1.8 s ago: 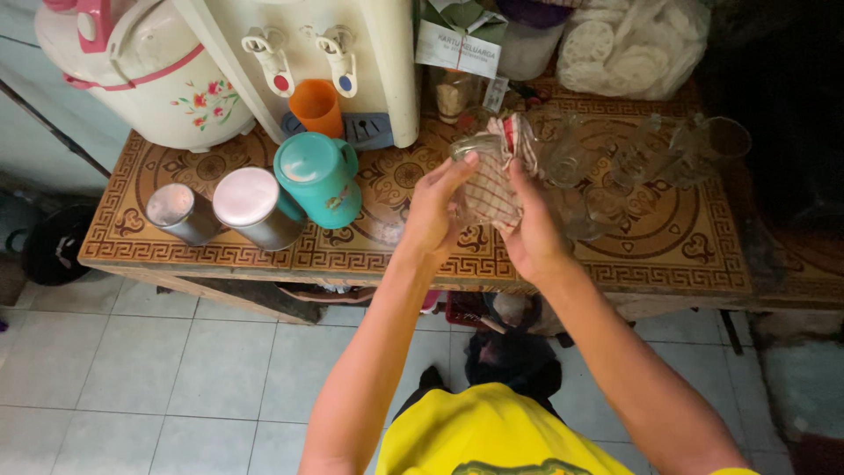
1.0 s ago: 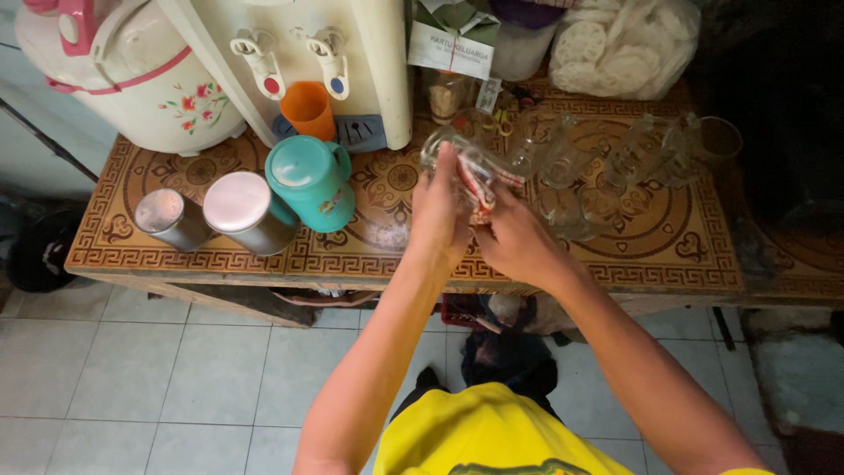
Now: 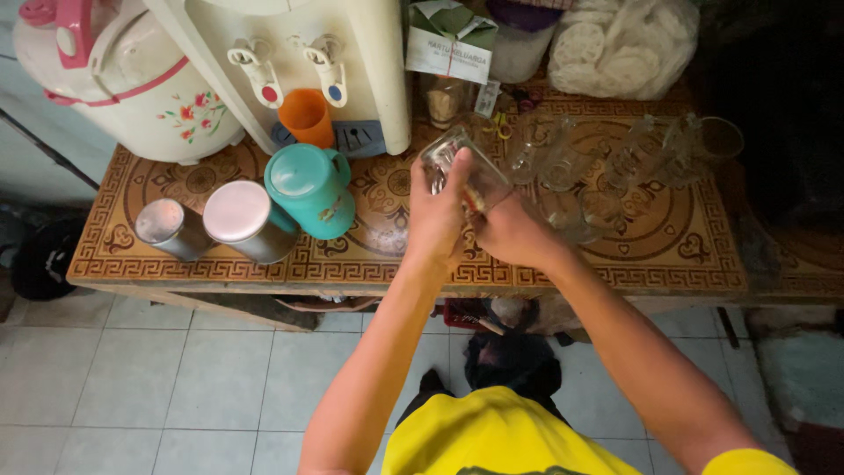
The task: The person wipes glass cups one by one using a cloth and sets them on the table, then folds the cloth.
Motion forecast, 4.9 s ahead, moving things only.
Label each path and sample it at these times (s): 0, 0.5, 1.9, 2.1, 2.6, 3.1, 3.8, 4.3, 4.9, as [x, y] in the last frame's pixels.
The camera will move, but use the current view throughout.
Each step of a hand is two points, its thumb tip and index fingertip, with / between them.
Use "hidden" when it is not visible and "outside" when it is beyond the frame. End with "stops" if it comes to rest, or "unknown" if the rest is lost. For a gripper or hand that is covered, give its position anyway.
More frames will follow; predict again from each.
clear glass mug with handle: [462, 166] [446, 157] [445, 177] [468, 187] [452, 191] [448, 195] [454, 212] [446, 176] [465, 192]
red and white checked cloth: [468, 185] [488, 205] [501, 171] [508, 143] [486, 181] [477, 169] [481, 190] [502, 188] [515, 192]
left hand: [462, 152]/[449, 144] [431, 143]/[453, 151] [441, 159]/[435, 139] [456, 166]/[462, 161] [459, 170]/[453, 155] [454, 179]/[459, 175] [435, 169]/[473, 180] [421, 143]/[429, 156] [468, 161]/[449, 148]
right hand: [472, 222]/[447, 168] [499, 194]/[480, 199] [521, 169]/[496, 161] [520, 158]/[522, 125] [494, 194]/[494, 161] [482, 175]/[485, 151] [474, 201]/[475, 190] [489, 195]/[493, 178] [503, 196]/[507, 179]

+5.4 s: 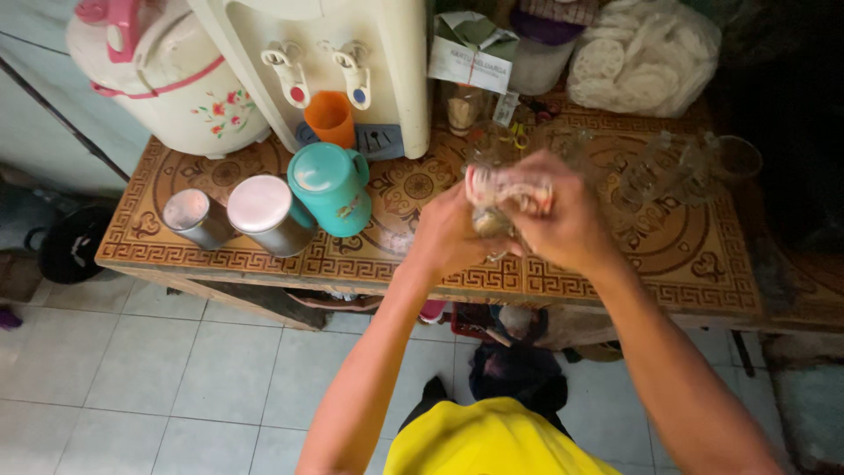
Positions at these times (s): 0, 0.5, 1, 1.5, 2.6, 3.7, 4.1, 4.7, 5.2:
clear glass mug with handle: [489, 222] [488, 220] [462, 186] [457, 209] [481, 205] [485, 217] [494, 212] [487, 212] [471, 216]
red and white checked cloth: [509, 191] [513, 182] [516, 187] [491, 190] [518, 166] [500, 181] [518, 164] [517, 179] [483, 192]
left hand: [522, 253]/[502, 187] [513, 262]/[490, 190] [457, 161]/[471, 173] [432, 165]/[474, 174] [459, 183]/[484, 187] [475, 189]/[493, 185] [477, 176]/[502, 186] [476, 175]/[494, 191] [461, 182]/[467, 169]
right hand: [507, 205]/[508, 184] [500, 203]/[502, 188] [504, 195]/[496, 195] [481, 193]/[485, 184] [532, 167]/[543, 137] [505, 181]/[509, 169] [529, 158]/[527, 154] [515, 192]/[515, 161] [496, 216]/[500, 182]

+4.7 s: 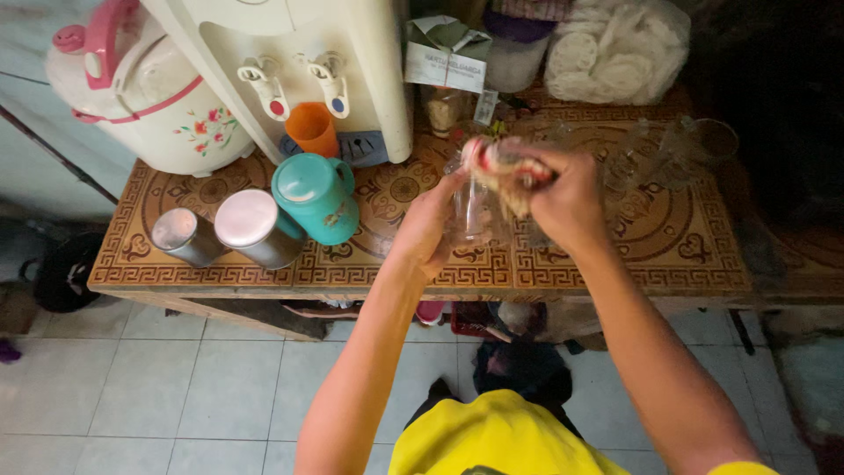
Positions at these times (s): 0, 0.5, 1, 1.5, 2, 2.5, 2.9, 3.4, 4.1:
clear glass mug with handle: [475, 206] [461, 211] [465, 199] [473, 184] [444, 170] [437, 172] [449, 170] [454, 173] [456, 169]
red and white checked cloth: [501, 172] [468, 186] [491, 167] [506, 153] [498, 187] [471, 183] [474, 175] [467, 189] [465, 176]
left hand: [462, 170]/[481, 184] [448, 178]/[455, 165] [450, 172]/[452, 165] [455, 170]/[469, 173] [407, 153]/[451, 150] [424, 154]/[459, 158] [445, 154]/[437, 171] [442, 152]/[439, 167] [455, 156]/[433, 163]
right hand: [500, 184]/[498, 154] [482, 208]/[484, 175] [487, 177]/[493, 163] [498, 159]/[502, 138] [488, 192]/[493, 173] [488, 217]/[488, 158] [483, 196]/[488, 161] [479, 226]/[457, 169] [471, 200]/[466, 166]

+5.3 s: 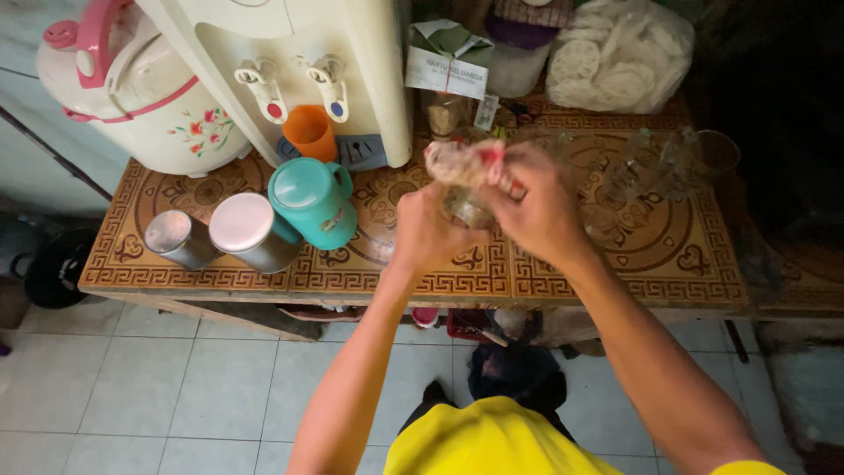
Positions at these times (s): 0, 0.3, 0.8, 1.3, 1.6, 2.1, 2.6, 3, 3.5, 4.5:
clear glass mug with handle: [467, 206] [459, 217] [471, 210] [457, 216] [468, 190] [469, 192] [494, 198] [489, 192] [455, 181] [448, 186]
red and white checked cloth: [468, 165] [471, 184] [482, 151] [480, 182] [511, 170] [506, 183] [537, 153] [531, 148] [512, 182] [528, 182]
left hand: [483, 233]/[466, 196] [482, 241]/[470, 204] [468, 183]/[485, 183] [455, 175]/[475, 166] [451, 171]/[479, 170] [482, 175]/[487, 172] [476, 182]/[488, 175] [506, 179]/[499, 176] [432, 155]/[459, 159] [425, 166]/[451, 169]
right hand: [476, 190]/[481, 173] [486, 211]/[486, 181] [484, 180]/[485, 150] [499, 224]/[490, 202] [506, 202]/[490, 206] [502, 218]/[494, 201] [530, 175]/[518, 179] [524, 172]/[504, 180] [513, 200]/[499, 195] [527, 177]/[519, 181]

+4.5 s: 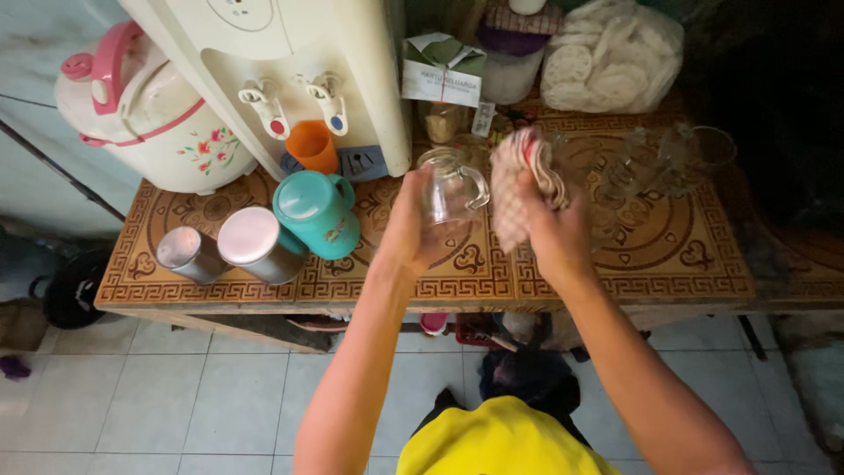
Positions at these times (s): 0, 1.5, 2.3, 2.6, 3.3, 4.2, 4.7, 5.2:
clear glass mug with handle: [447, 189] [457, 195] [454, 179] [479, 195] [475, 207] [480, 211] [445, 224] [467, 236]
red and white checked cloth: [524, 182] [499, 199] [501, 233] [519, 140] [495, 184] [507, 174] [466, 212] [477, 199]
left hand: [424, 171]/[450, 173] [473, 202]/[448, 147] [448, 170]/[436, 144] [490, 226]/[476, 169] [486, 231]/[479, 199] [480, 190]/[484, 189] [445, 177]/[477, 169] [434, 192]/[475, 194]
right hand: [522, 177]/[515, 181] [502, 216]/[487, 213] [509, 193]/[484, 204] [518, 148]/[503, 140] [495, 202]/[486, 190] [501, 200]/[485, 195] [486, 236]/[470, 214] [492, 229]/[467, 203]

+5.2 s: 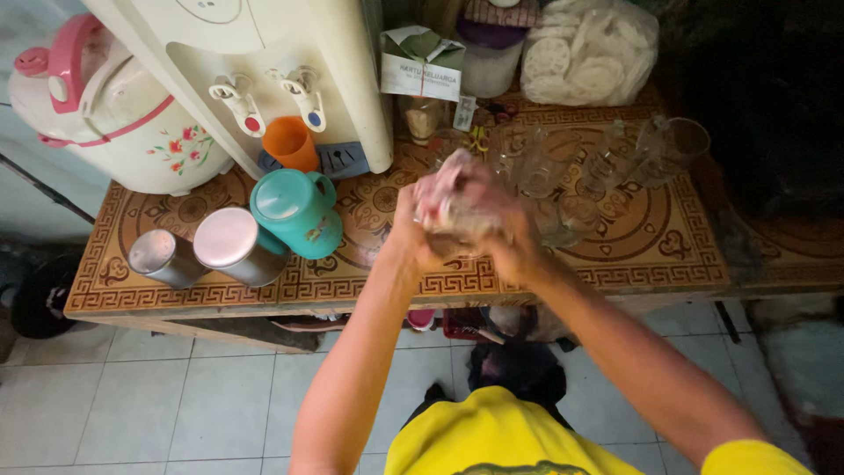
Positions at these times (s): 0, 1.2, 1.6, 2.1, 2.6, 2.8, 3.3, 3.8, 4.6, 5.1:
clear glass mug with handle: [448, 235] [451, 181] [468, 180] [465, 180] [473, 194] [469, 187] [469, 195] [464, 202] [443, 227] [433, 190]
red and white checked cloth: [455, 198] [490, 184] [491, 210] [488, 160] [479, 164] [484, 174] [497, 180] [473, 172] [442, 202] [471, 182]
left hand: [414, 190]/[455, 192] [427, 150]/[434, 140] [481, 177]/[461, 131] [493, 171]/[434, 110] [502, 223]/[451, 99] [481, 205]/[467, 101] [487, 223]/[453, 107] [492, 224]/[438, 108] [416, 178]/[448, 194] [384, 167]/[426, 165]
right hand: [470, 228]/[445, 202] [502, 173]/[481, 169] [498, 168]/[471, 178] [501, 150]/[481, 138] [489, 152]/[471, 140] [483, 161]/[473, 139] [487, 176]/[486, 157] [474, 167]/[470, 151] [444, 194]/[431, 185] [480, 186]/[465, 168]

